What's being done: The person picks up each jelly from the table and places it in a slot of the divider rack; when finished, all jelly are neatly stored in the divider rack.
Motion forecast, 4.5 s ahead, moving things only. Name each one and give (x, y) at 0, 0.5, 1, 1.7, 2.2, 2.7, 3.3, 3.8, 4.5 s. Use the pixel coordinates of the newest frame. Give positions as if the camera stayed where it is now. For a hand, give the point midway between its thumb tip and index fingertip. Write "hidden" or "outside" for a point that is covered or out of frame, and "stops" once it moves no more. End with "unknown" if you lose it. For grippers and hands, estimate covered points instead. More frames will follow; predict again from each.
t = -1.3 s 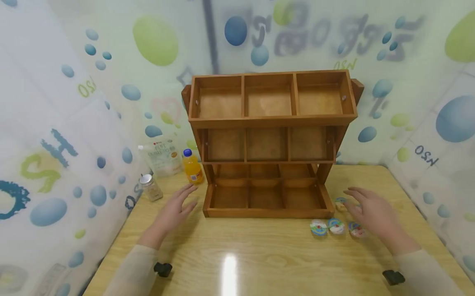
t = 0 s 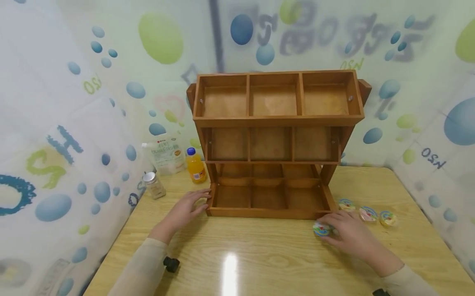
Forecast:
green jelly cup: (321, 229) (321, 229) (308, 222) (278, 209) (256, 198) (235, 192) (226, 190) stops
right hand: (315, 231) (314, 230) (303, 224) (273, 212) (250, 200) (229, 194) (221, 192) (221, 192) (247, 197)

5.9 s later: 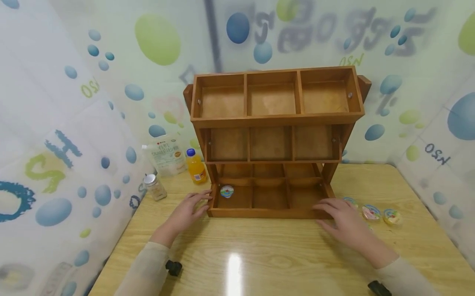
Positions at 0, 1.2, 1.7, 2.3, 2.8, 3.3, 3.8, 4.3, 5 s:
green jelly cup: hidden (342, 227) (336, 225) (312, 214) (282, 202) (259, 195) (243, 195) (240, 197) (240, 198)
right hand: (311, 215) (336, 230) (330, 228) (305, 216) (276, 205) (253, 198) (237, 197) stops

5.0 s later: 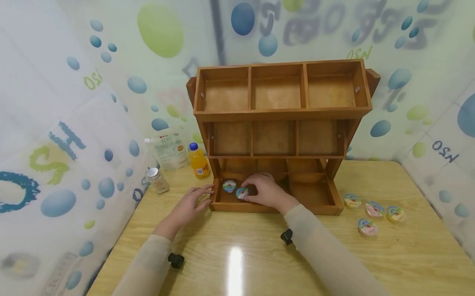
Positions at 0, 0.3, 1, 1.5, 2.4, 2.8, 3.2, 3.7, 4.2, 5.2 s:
pink jelly cup: (367, 227) (367, 227) (367, 227) (367, 226) (366, 225) (366, 226) (366, 226) (362, 221) (333, 202) (269, 186)
right hand: (240, 193) (252, 194) (288, 204) (315, 211) (354, 224) (355, 227) (356, 228) (353, 222) (324, 204) (261, 188)

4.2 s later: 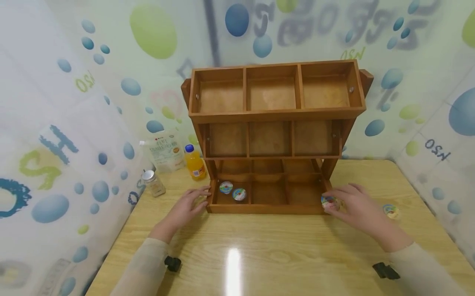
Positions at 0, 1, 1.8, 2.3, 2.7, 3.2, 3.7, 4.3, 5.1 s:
pink jelly cup: (329, 201) (266, 186) (259, 186) stops
yellow jelly cup: (349, 200) (349, 200) (349, 200) (349, 200) (349, 200) (349, 200) (349, 200) (349, 198) (348, 189)
right hand: (321, 204) (258, 189) (251, 188) (262, 186) (284, 189) (313, 192) (335, 194) (340, 200) (338, 189)

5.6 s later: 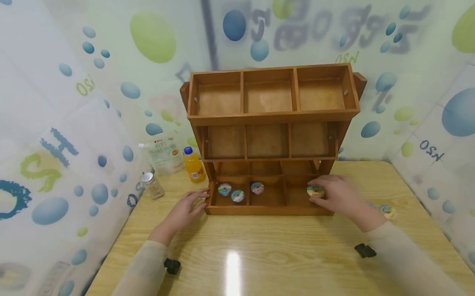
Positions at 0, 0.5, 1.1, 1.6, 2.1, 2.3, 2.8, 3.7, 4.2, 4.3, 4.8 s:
yellow jelly cup: (315, 191) (291, 190) (275, 192) stops
right hand: (306, 192) (281, 192) (266, 195) (264, 198) (265, 197) (269, 195) (299, 191) (351, 202) (358, 207) (358, 207) (352, 202)

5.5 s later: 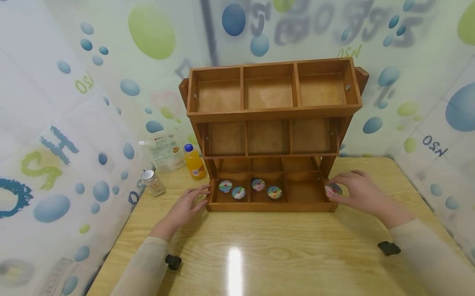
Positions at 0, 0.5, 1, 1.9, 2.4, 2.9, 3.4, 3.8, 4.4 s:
pink jelly cup: (333, 191) (312, 187) (299, 184) stops
yellow jelly cup: (389, 208) (389, 208) (389, 208) (389, 208) (389, 208) (389, 208) (389, 207) (388, 207) (370, 201)
right hand: (325, 191) (303, 187) (290, 187) (302, 188) (332, 196) (364, 201) (378, 206) (378, 208) (360, 203)

